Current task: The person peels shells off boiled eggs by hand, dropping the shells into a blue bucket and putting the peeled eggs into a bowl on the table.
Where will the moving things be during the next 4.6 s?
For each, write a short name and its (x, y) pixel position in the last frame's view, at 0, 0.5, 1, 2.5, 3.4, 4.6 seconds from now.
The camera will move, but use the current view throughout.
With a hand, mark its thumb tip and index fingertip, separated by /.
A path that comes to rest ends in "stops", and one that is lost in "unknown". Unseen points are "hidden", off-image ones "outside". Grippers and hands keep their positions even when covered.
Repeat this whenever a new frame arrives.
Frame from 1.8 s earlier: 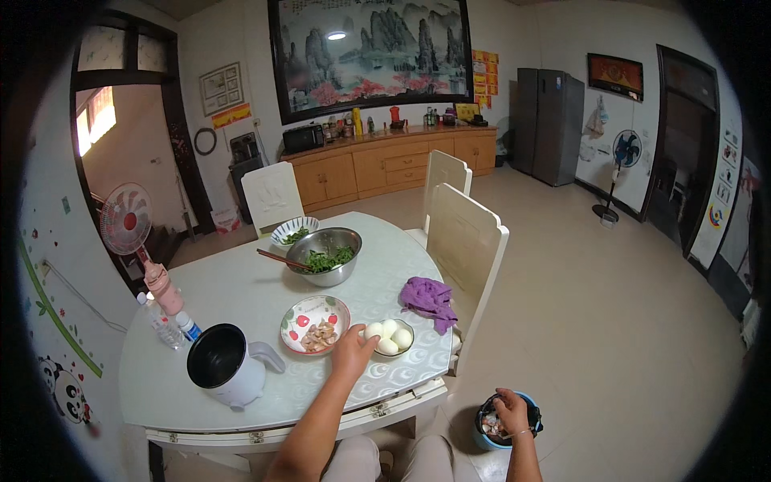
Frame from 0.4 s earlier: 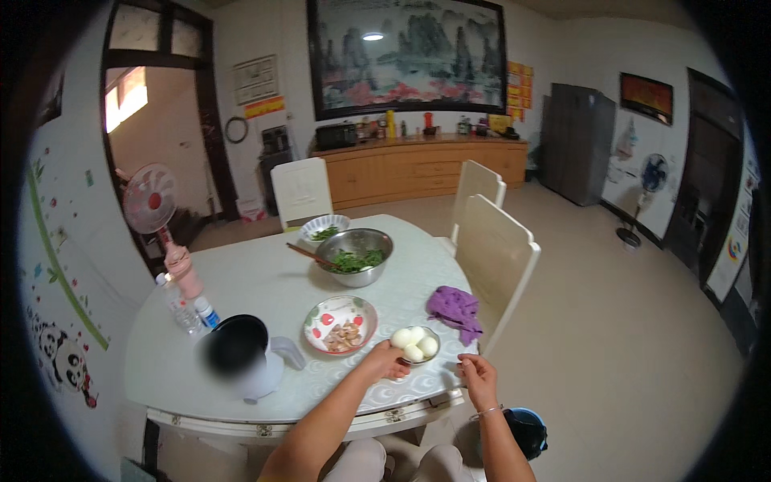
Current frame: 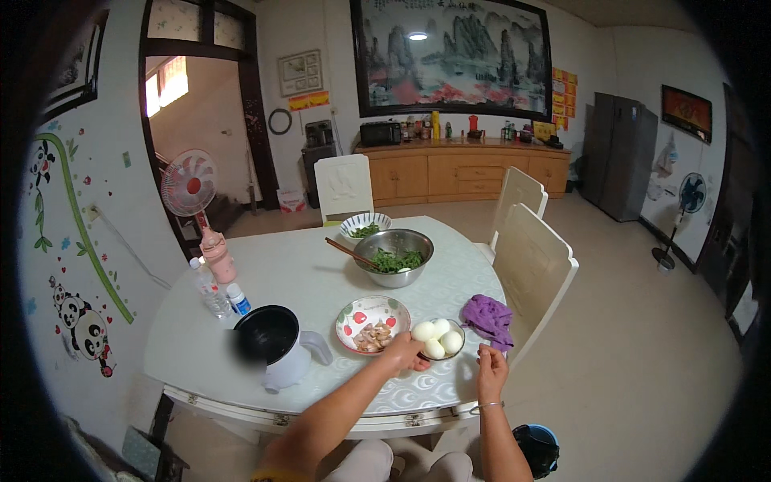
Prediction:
small bowl of peeled eggs: (438, 339) (313, 273) (276, 279) (289, 286) stops
left hand: (422, 346)/(425, 342) (299, 282)/(306, 281) (266, 286)/(273, 288) (263, 303)/(268, 300) (265, 348)/(268, 349) (234, 327)/(237, 314)
right hand: (483, 351)/(480, 348) (447, 361)/(447, 358) (443, 371)/(444, 368) (436, 372)/(440, 369) (283, 343)/(286, 343) (275, 331)/(281, 324)

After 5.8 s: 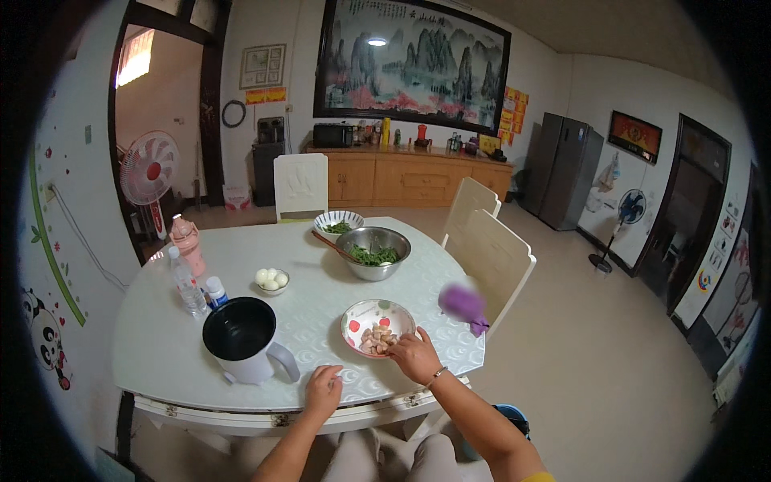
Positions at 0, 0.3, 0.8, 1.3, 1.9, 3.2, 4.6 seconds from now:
strawberry-patterned bowl: (378, 328) (390, 342) (390, 342) (387, 331) (386, 326) (378, 311) (346, 311)
pile of garlic cloves: (378, 340) (392, 356) (396, 353) (394, 331) (394, 321) (409, 346) (413, 340)
left hand: (341, 379)/(341, 369) (343, 381)/(342, 372) (342, 381)/(341, 375) (362, 351)/(360, 342) (359, 348)/(357, 334) (353, 337)/(347, 320) (344, 347)/(339, 345)
right hand: (394, 356)/(394, 354) (417, 370)/(410, 365) (426, 358)/(424, 345) (417, 333)/(415, 330) (399, 339)/(400, 325) (419, 353)/(423, 344) (423, 351)/(423, 347)

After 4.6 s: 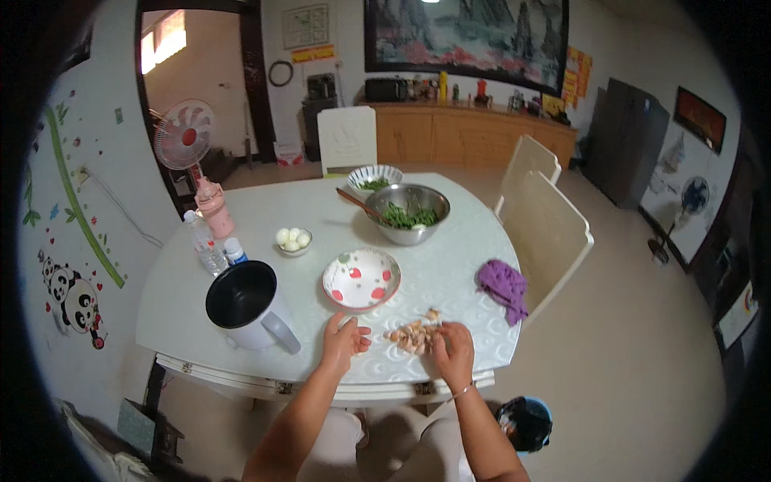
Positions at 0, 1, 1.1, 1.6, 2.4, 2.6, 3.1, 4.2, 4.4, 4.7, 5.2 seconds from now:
single garlic clove: hidden (391, 332) (384, 330) (370, 333) (364, 341) (367, 342) (379, 347) (380, 347) (382, 347) (382, 345) (374, 349)
left hand: (355, 318)/(352, 314) (387, 337)/(389, 330) (380, 336)/(383, 327) (366, 330)/(373, 320) (365, 337)/(362, 333) (365, 340)/(368, 331) (377, 350)/(379, 342) (374, 350)/(378, 342) (375, 352)/(380, 343) (374, 350)/(378, 341) (369, 344)/(376, 336)
right hand: (441, 334)/(442, 330) (446, 333)/(445, 331) (444, 332)/(443, 330) (444, 333)/(444, 331) (398, 349)/(397, 336) (396, 343)/(396, 340) (385, 344)/(381, 345) (384, 349)/(382, 353) stops

